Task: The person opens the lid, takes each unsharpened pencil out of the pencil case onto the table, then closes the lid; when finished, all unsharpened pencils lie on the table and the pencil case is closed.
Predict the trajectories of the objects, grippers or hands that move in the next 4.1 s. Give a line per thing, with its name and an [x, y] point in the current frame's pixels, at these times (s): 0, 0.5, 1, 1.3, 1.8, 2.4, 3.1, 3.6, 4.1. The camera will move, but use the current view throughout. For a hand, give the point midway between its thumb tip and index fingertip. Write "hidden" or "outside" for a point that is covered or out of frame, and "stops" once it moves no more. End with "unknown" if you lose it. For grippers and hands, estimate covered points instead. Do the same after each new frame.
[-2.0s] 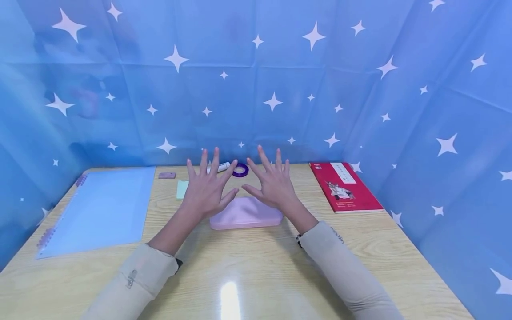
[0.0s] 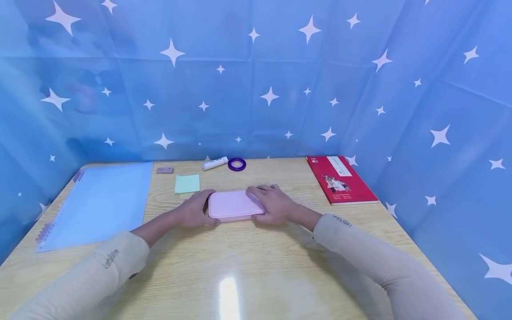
green striped pencil: hidden hidden hidden [244, 208] [244, 208] [243, 208] [257, 199] [267, 216] [262, 221]
right hand: [255, 205] [254, 204] [257, 195] [273, 181] [278, 179] [276, 201] [290, 191] [303, 209] [299, 220]

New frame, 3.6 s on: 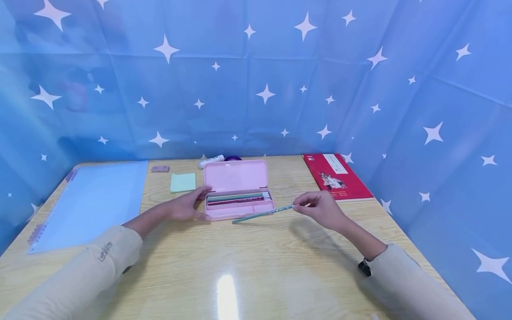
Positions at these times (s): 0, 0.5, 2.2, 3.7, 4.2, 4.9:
red striped pencil: [237, 202] [237, 202] [237, 202] [237, 202] [238, 201] [253, 200]
right hand: [300, 207] [295, 218] [279, 199] [270, 201] [272, 197] [285, 197]

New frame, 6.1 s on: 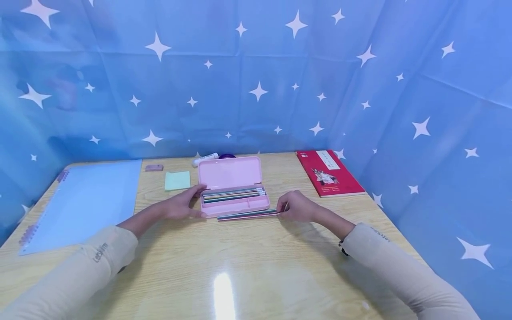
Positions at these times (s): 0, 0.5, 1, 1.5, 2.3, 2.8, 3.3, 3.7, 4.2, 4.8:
yellow striped pencil: [232, 196] [232, 196] [232, 196] [232, 196] [233, 197] [233, 198] [237, 198] [247, 196] [257, 214] [255, 219]
right hand: [285, 216] [279, 208] [262, 193] [263, 195] [262, 194] [263, 195] [266, 192] [278, 190] [288, 206] [289, 217]

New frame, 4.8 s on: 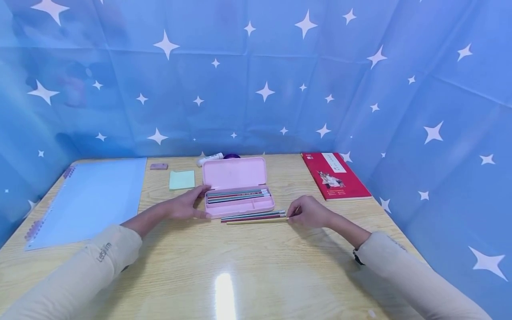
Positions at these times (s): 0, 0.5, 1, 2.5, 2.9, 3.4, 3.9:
teal striped pencil: hidden hidden hidden [237, 198] [236, 198] [240, 194] [255, 191]
right hand: [295, 220] [291, 217] [290, 215] [270, 196] [270, 195] [273, 189] [286, 185]

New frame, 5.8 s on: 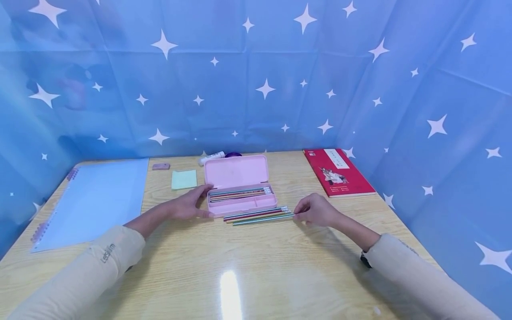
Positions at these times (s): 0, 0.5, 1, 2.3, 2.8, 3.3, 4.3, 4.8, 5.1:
red striped pencil: hidden hidden hidden hidden [239, 196] [239, 196] [241, 196] [247, 190] [255, 187]
right hand: [300, 217] [297, 216] [295, 215] [289, 200] [274, 194] [274, 196] [272, 197] [273, 184] [280, 179]

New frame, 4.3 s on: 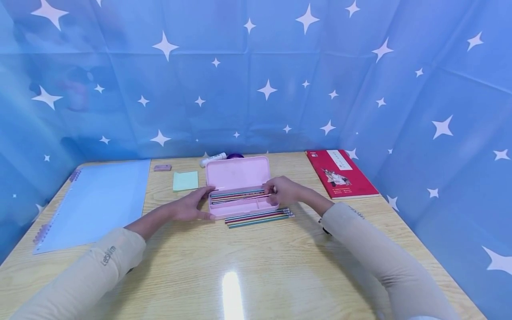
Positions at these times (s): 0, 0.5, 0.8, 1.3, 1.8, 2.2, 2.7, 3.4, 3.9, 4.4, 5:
red striped pencil: [242, 197] [249, 191] [256, 189] [271, 199] [270, 218] [264, 223] stops
right hand: [274, 198] [274, 185] [282, 181] [302, 190] [302, 210] [299, 218] [301, 221] [300, 220] [299, 220] [300, 217] [282, 197]

